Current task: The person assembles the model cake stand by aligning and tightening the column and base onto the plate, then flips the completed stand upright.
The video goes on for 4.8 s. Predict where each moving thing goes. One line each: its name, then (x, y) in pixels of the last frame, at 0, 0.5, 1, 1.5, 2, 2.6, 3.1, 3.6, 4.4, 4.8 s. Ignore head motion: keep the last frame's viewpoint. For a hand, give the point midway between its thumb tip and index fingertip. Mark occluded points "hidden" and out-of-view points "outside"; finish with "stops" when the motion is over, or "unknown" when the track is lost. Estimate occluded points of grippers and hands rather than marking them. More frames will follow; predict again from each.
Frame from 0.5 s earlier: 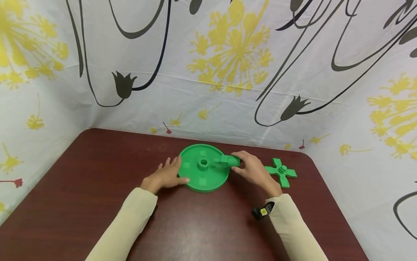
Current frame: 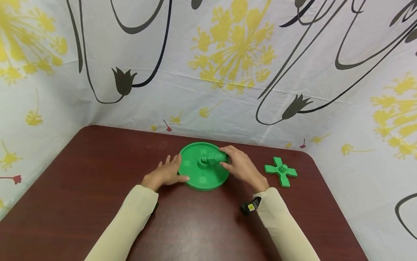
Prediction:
green cylindrical column: (216, 157) (212, 155) (208, 153) stops
right hand: (223, 157) (217, 151) (212, 148) (209, 148) stops

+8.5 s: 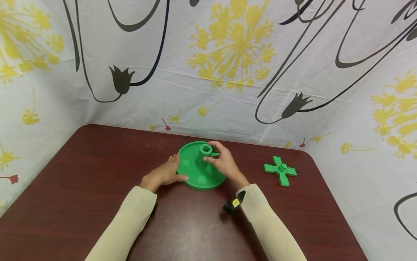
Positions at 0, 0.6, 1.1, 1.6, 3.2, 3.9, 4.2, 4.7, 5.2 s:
right hand: (209, 151) (210, 151) (209, 151) (210, 150) (208, 151) (207, 151) (207, 151) (220, 146) (259, 147)

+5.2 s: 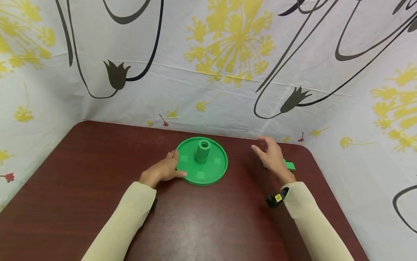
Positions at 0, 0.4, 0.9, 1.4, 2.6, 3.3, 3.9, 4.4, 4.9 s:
green cross-shaped base: (282, 165) (282, 165) (282, 165) (279, 165) (273, 156) (260, 150) (235, 144) (216, 140) (209, 140)
right hand: (258, 142) (285, 147) (293, 161) (292, 165) (286, 154) (271, 143) (244, 135) (221, 133) (212, 136)

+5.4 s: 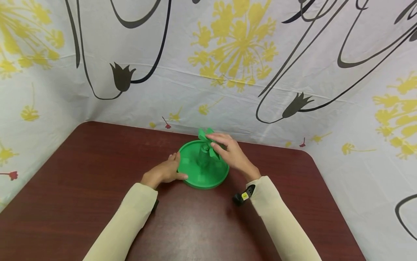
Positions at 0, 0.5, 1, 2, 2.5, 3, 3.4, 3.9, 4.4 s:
right hand: (212, 141) (207, 142) (206, 143) (221, 141) (222, 147) (218, 152) (218, 149) (220, 146) (218, 149)

